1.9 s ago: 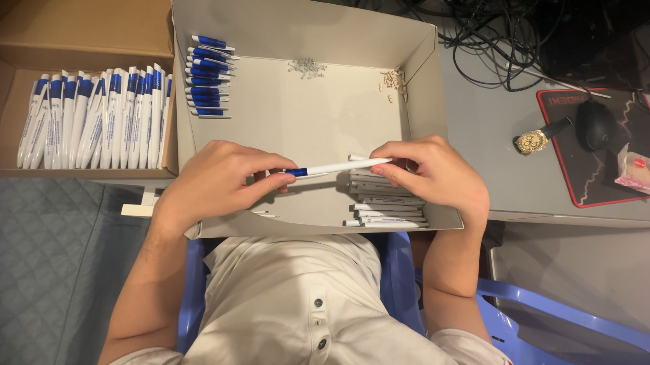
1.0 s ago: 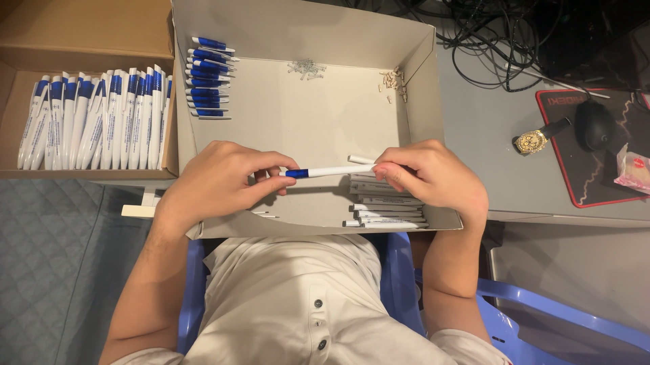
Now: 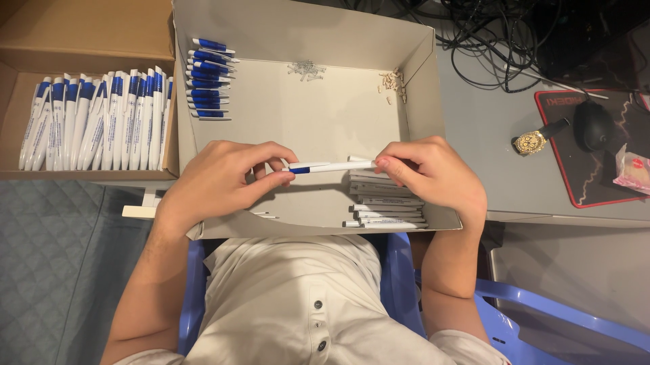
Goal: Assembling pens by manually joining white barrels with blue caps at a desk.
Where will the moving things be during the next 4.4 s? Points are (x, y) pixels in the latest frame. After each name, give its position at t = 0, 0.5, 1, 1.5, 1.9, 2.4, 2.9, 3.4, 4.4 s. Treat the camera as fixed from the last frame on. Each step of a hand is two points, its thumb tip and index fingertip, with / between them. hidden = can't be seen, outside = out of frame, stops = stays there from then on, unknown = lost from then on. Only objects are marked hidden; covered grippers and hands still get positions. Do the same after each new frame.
blue pen cap with white clip: (298, 168) (291, 156) (291, 148) (293, 167) stops
left hand: (284, 176)/(295, 168) (276, 157)/(291, 153) (281, 168)/(290, 147) (287, 174)/(289, 181) (287, 179)/(298, 150) (285, 174)/(295, 162) (285, 180)/(295, 158) (283, 168)/(294, 166) (288, 178)/(297, 155)
right hand: (380, 155)/(385, 176) (376, 173)/(370, 170) (384, 156)/(389, 179) (390, 153)/(380, 166) (389, 155)/(380, 169) (387, 158)/(378, 167) (388, 156)/(383, 173) (385, 162)/(377, 162) (385, 161)/(378, 166)

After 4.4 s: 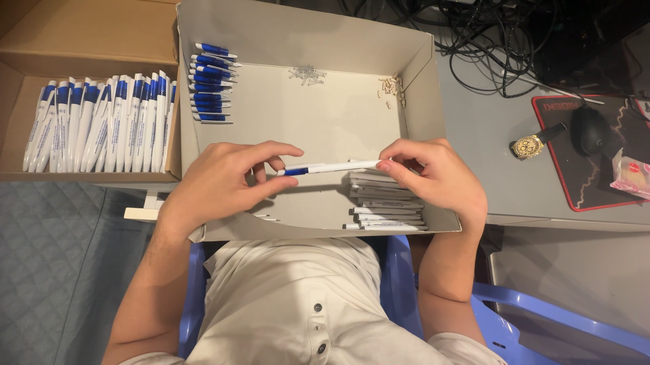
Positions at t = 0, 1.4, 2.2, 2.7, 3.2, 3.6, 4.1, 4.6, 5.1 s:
blue pen cap with white clip: (296, 170) (296, 167) (296, 165) (296, 166) (297, 165) (293, 160) (286, 151) (279, 149) (271, 148)
white pen barrel: (348, 165) (349, 166) (349, 166) (350, 166) (353, 162) (359, 152) (378, 137) (397, 126) (403, 125)
left hand: (290, 180)/(298, 158) (286, 171)/(300, 169) (284, 171)/(298, 171) (285, 170)/(299, 171) (284, 170)/(298, 171) (283, 169)/(294, 163) (279, 162)/(289, 153) (270, 154)/(287, 156) (271, 155)/(281, 160)
right hand: (384, 164)/(378, 169) (384, 166)/(377, 166) (384, 162)/(380, 175) (382, 168)/(376, 165) (385, 165)/(379, 163) (398, 149)/(387, 156) (422, 126)/(406, 145) (441, 115)/(425, 136) (445, 115)/(429, 136)

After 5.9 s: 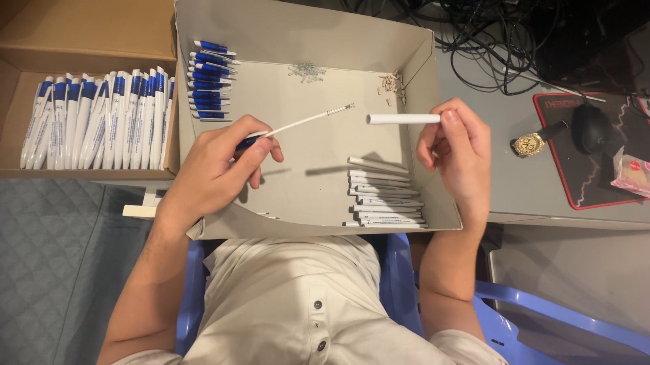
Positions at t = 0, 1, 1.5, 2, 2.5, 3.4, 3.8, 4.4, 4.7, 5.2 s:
blue pen cap with white clip: (251, 140) (261, 136) (263, 145) (234, 147) (204, 148) (204, 150) (178, 145) (180, 148) (185, 146) (191, 140)
white pen barrel: (406, 119) (391, 215) stops
thin white ink refill: (303, 121) (310, 120) (312, 134) (286, 134) (255, 132) (253, 140) (275, 202) (269, 211) stops
small metal spring: (340, 108) (342, 109) (345, 127) (343, 123) hidden hidden (315, 134) hidden hidden hidden
left hand: (264, 143)/(276, 153) (269, 139)/(282, 146) (268, 147)/(280, 158) (238, 148)/(248, 152) (212, 151)/(217, 154) (209, 150)/(213, 148) (185, 146)/(185, 151) (189, 146)/(189, 150) (195, 149)/(194, 148) (202, 151)/(205, 136)
right hand: (449, 112)/(431, 129) (413, 211)/(419, 209) (380, 159)/(380, 135) (359, 118)/(360, 121) (344, 64)/(342, 71) (287, 139)/(287, 145) (293, 198)/(286, 197) (314, 150)/(322, 148) (324, 120)/(327, 121) (321, 98)/(323, 100)

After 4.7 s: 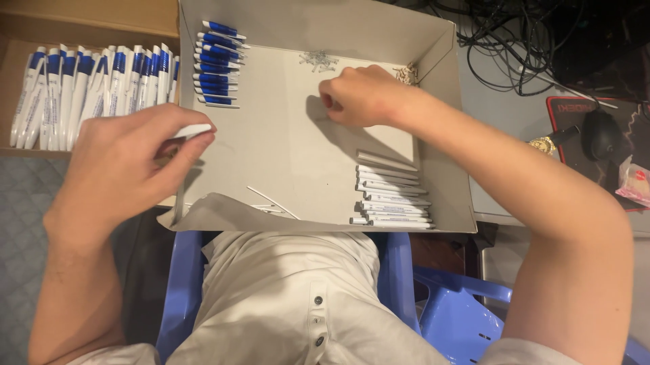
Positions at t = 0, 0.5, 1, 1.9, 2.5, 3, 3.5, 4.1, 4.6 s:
blue pen cap with white clip: (191, 131) (198, 125) (205, 120) (284, 105) (293, 113) (241, 61) hidden hidden (261, 78)
left hand: (202, 135)/(201, 134) (210, 137)/(213, 121) (190, 130)/(219, 103) (275, 106)/(284, 96) (286, 117)/(296, 102) (235, 69)/(229, 52) (198, 41)/(203, 43) (181, 18)/(185, 38) outside/(114, 3)
right hand: (334, 110)/(337, 111) (332, 86)/(333, 88) (356, 49)/(345, 46) (316, 128)/(285, 108) (309, 120)/(297, 125) (362, 66)/(350, 65) (416, 63)/(423, 61) (387, 99)/(382, 98) (388, 116)/(389, 120)

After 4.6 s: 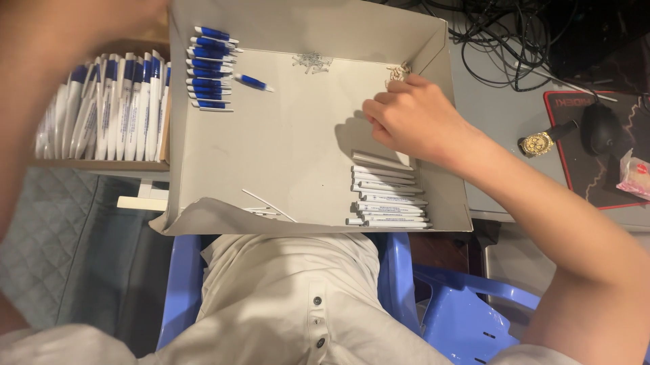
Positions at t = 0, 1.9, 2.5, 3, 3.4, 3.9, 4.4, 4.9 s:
right hand: (382, 116)/(383, 121) (290, 119)/(277, 64) (377, 183)/(374, 178) (380, 173)/(386, 185) (385, 172)/(384, 177) (389, 159)/(394, 187) (382, 183)/(388, 182) (391, 161)/(396, 185)

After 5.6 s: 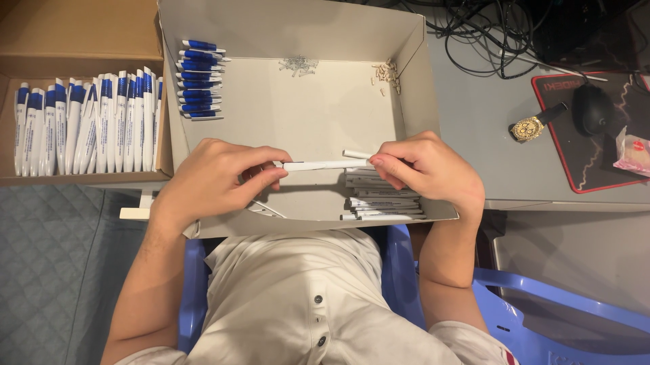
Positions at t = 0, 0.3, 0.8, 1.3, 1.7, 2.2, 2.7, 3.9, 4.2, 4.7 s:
right hand: (375, 156)/(385, 181) (375, 152)/(388, 180) (377, 150)/(389, 176) (376, 154)/(381, 176) (377, 159)/(371, 165) (375, 155)/(385, 179) (378, 165)/(374, 162) (378, 160)/(375, 169) (378, 156)/(379, 173) (378, 162)/(373, 164)

